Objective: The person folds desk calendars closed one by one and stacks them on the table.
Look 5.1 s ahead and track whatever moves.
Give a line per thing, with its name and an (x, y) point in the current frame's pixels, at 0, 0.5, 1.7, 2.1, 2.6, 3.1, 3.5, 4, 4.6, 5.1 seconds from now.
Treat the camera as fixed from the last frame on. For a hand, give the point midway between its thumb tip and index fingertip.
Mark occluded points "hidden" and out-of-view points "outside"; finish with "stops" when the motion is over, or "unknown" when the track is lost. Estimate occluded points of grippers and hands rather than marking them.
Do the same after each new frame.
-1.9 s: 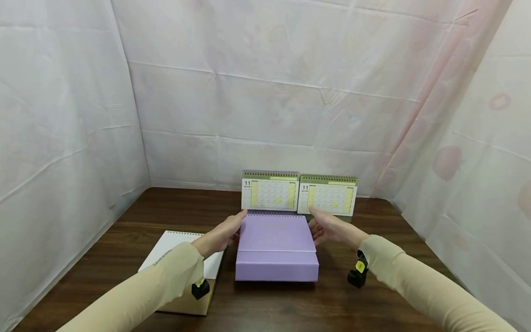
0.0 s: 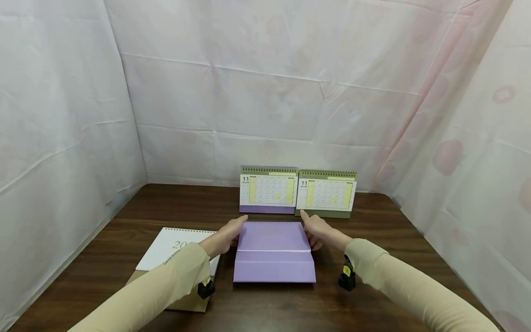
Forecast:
left hand: (241, 223) (241, 219) (270, 256) (270, 257) (270, 257) (271, 256) (270, 257) (265, 237) (247, 228) (243, 229)
right hand: (302, 225) (303, 225) (272, 250) (272, 251) unknown

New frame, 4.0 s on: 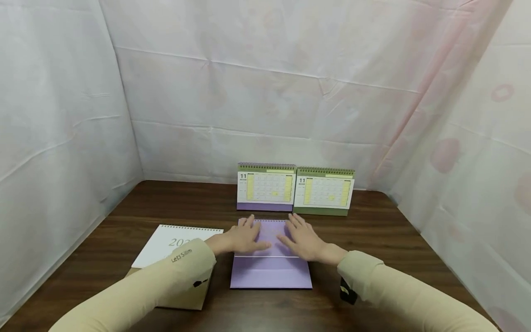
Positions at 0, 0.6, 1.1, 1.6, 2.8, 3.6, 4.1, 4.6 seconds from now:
purple 2027 desk calendar: (270, 254) (270, 253) (272, 253) (273, 251) (255, 247) (230, 249) (212, 250) (196, 253)
left hand: (263, 235) (244, 226) (241, 227) (241, 226) (221, 221) (201, 221) (185, 220) (174, 218)
right hand: (280, 230) (298, 229) (300, 234) (300, 234) (286, 227) (264, 226) (247, 229) (234, 230)

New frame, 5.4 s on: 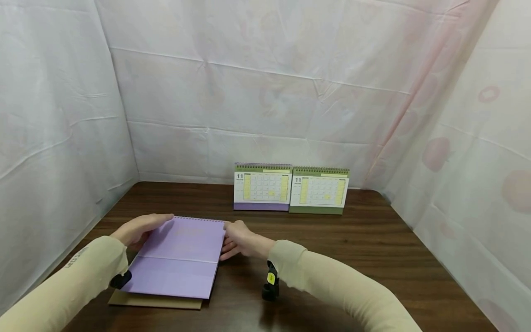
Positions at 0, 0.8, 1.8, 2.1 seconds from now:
left hand: (159, 220) (152, 225) (167, 212) unknown
right hand: (221, 235) (216, 240) (229, 228) unknown

